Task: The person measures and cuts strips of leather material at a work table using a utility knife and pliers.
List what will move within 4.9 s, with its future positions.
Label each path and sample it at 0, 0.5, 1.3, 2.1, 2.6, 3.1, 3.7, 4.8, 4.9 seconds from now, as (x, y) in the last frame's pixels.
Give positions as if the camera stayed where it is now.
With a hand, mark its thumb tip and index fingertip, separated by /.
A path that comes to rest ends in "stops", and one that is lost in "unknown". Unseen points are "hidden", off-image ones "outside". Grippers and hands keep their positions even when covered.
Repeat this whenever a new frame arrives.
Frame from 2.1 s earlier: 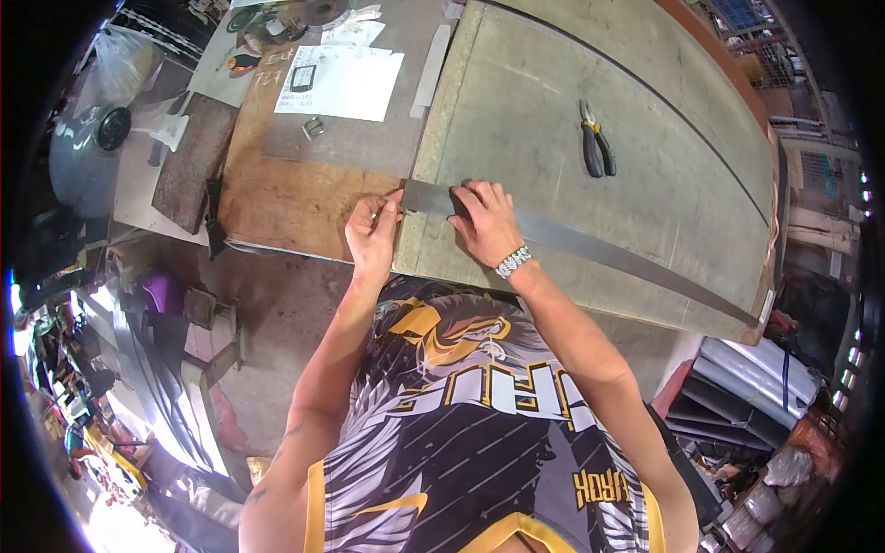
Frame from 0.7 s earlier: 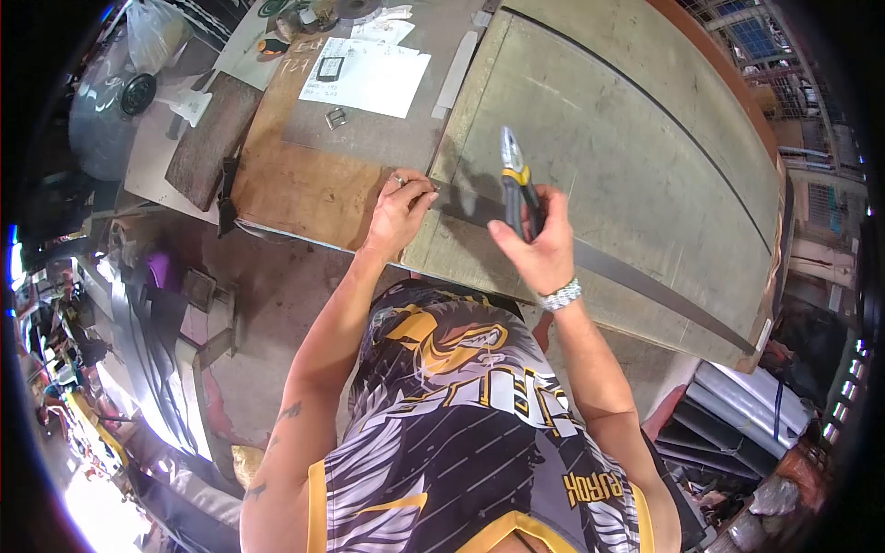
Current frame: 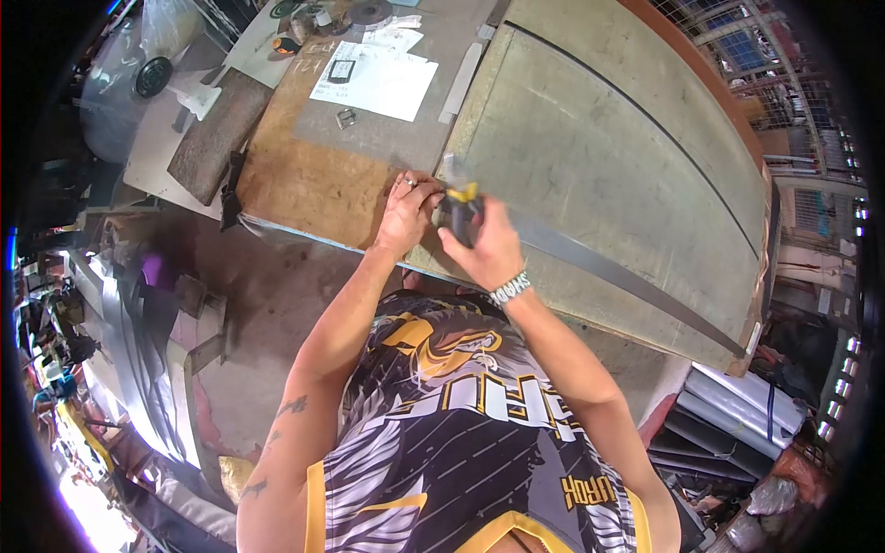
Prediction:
pliers with black and yellow handles: (462, 202) (454, 204) (489, 195) (457, 201) (458, 201) (449, 203) (521, 253) (469, 204) (451, 203)
left hand: (434, 198)/(437, 190) (433, 197)/(435, 190) (438, 200)/(439, 191) (434, 199)/(437, 191) (432, 197)/(437, 192) (436, 197)/(437, 191) (435, 178)/(425, 184) (442, 196)/(435, 188) (438, 195)/(433, 188)
right hand: (444, 234)/(480, 195) (444, 239)/(477, 205) (450, 232)/(495, 199) (437, 235)/(471, 212) (437, 236)/(476, 219) (438, 232)/(474, 214) (495, 279)/(522, 277) (445, 241)/(481, 207) (442, 240)/(473, 211)

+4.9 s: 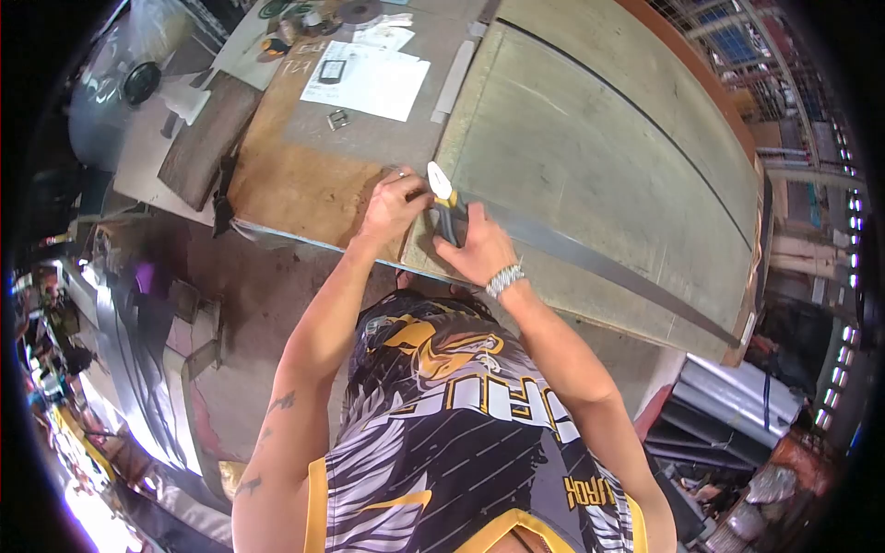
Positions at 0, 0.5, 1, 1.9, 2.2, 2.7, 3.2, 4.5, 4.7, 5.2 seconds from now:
pliers with black and yellow handles: (447, 205) (426, 227) (391, 235) (622, 432) (621, 446) (583, 457) (652, 424) hidden hidden hidden
left hand: (432, 196)/(427, 189) (393, 224)/(411, 230) (378, 228)/(408, 220) (657, 276)/(663, 251) (656, 270)/(662, 246) (680, 301)/(687, 280) (724, 350)/(731, 333) (732, 344)/(733, 332) stops
right hand: (437, 241)/(468, 211) (406, 275)/(432, 232) (466, 318)/(476, 287) (627, 429)/(627, 425) (630, 438)/(624, 438) (585, 448)/(580, 450) (654, 420)/(652, 423) (697, 358)/(693, 359) (699, 354)/(696, 356) (704, 357)/(701, 358)

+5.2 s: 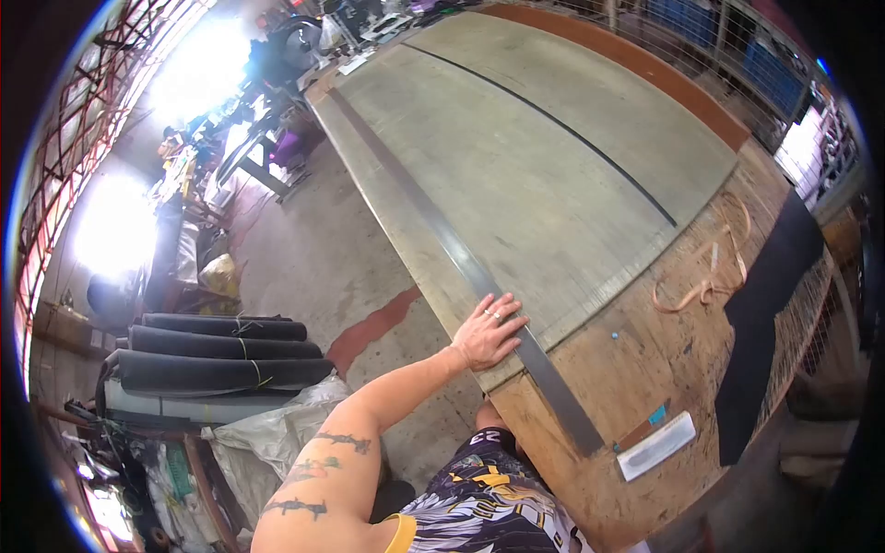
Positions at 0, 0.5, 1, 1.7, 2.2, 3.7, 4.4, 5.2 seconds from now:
pliers with black and yellow handles: hidden hidden hidden (635, 386) (620, 365) stops
thin tan leather strip: (709, 270) (709, 270) (709, 270) (709, 270) (714, 268) (654, 294) stops
left hand: (517, 341)/(525, 318) (520, 344)/(526, 320) (520, 350)/(529, 319) (526, 345)/(528, 306) (525, 342)/(531, 303) (526, 337)/(530, 301) (523, 336)/(530, 304) (495, 341)/(502, 308)
right hand: (567, 495)/(565, 498) (570, 532)/(567, 533) outside (622, 403)/(650, 391) (701, 301)/(714, 308) (644, 437)/(685, 436) (640, 439)/(670, 446) (483, 343)/(515, 330)

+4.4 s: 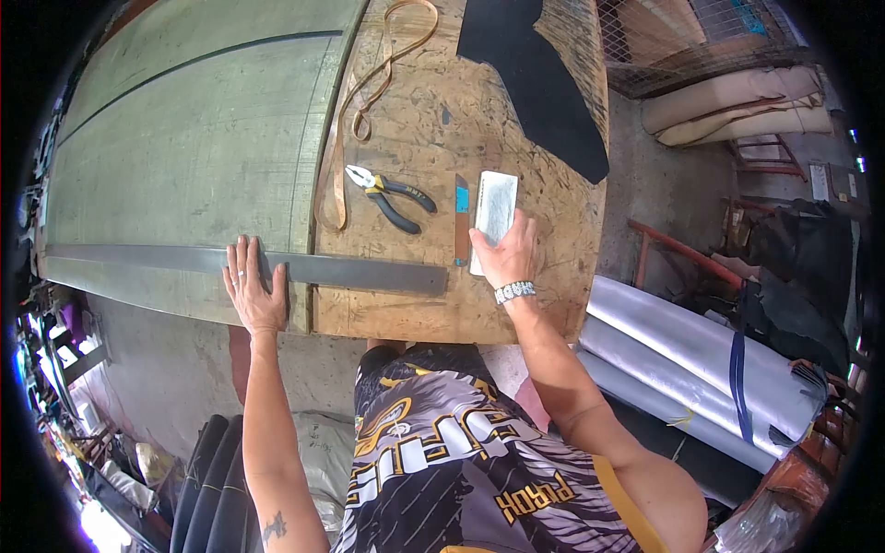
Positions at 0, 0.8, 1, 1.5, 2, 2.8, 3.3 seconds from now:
left hand: (277, 265)/(252, 237) (266, 293)/(239, 265) (239, 378)/(216, 355) (289, 475)/(297, 479) (214, 418)/(224, 417) (132, 411)/(139, 410) (118, 374)/(128, 376)
right hand: (476, 234)/(516, 212) (254, 309)/(264, 269) (254, 304)/(267, 263) (204, 289)/(201, 254) (100, 279)/(90, 255) (72, 270)/(65, 247) (58, 268)/(51, 249)

